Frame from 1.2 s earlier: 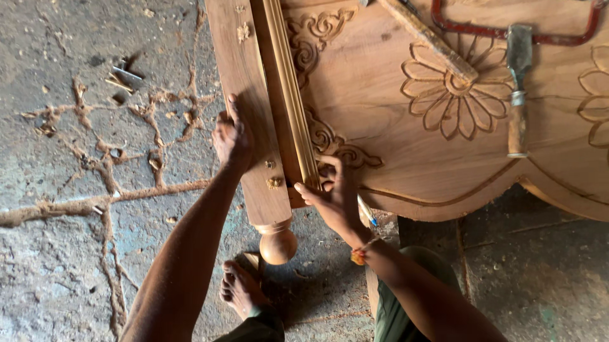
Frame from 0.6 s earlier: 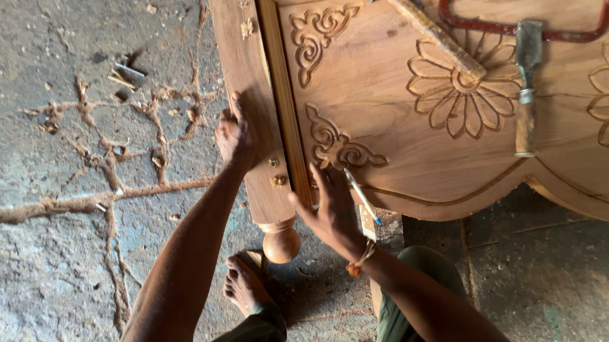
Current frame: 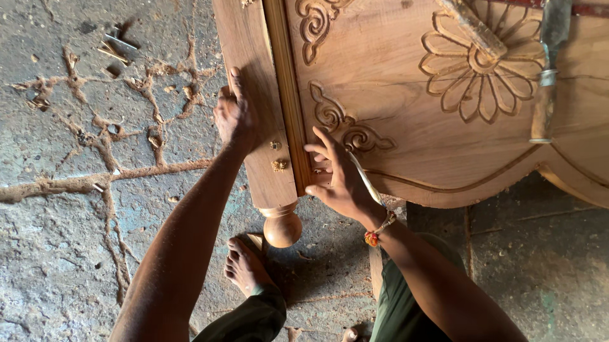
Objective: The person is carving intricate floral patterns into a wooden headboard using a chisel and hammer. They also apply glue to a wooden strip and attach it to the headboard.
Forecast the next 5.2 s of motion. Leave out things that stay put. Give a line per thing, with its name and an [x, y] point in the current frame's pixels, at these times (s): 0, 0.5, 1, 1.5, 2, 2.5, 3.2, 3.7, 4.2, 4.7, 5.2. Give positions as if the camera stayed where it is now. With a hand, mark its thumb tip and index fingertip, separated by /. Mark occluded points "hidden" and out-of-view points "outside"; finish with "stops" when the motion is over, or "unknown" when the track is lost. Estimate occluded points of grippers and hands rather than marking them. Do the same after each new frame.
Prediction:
wooden-handled hammer: [464, 17] [464, 17] [464, 17] [464, 17] [464, 17] [464, 17] [464, 17] outside outside outside [223, 154]
left hand: [245, 114]/[244, 90] [243, 98]/[233, 89] [270, 39]/[221, 14] [283, 90]/[284, 69] [256, 152]/[268, 132] [279, 87]/[288, 57] outside outside outside outside outside
right hand: [308, 191]/[317, 127] [307, 194]/[307, 134] [312, 157]/[338, 91] [347, 103]/[375, 71] [340, 133]/[367, 102] [424, 48]/[431, 42] [370, 99]/[396, 75] [396, 74]/[439, 39] [405, 78]/[422, 60] [378, 71]/[381, 75] [221, 190]/[235, 202]

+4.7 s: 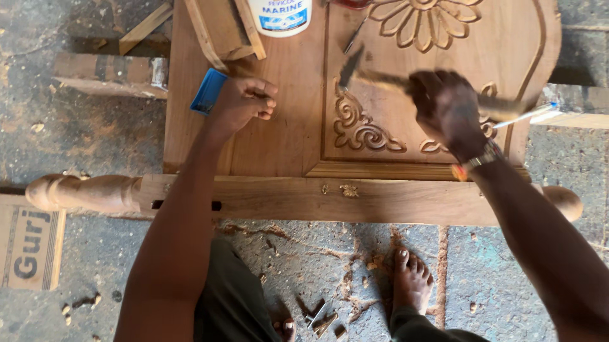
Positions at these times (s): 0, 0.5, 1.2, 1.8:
wooden-handled hammer: [419, 89] [502, 240] [515, 267] [479, 282]
left hand: [272, 104]/[274, 93] [320, 86]/[320, 81] [383, 125]/[385, 121] [506, 165]/[515, 163]
right hand: [411, 87]/[413, 85] [496, 252]/[513, 241] [488, 284]/[497, 284] outside

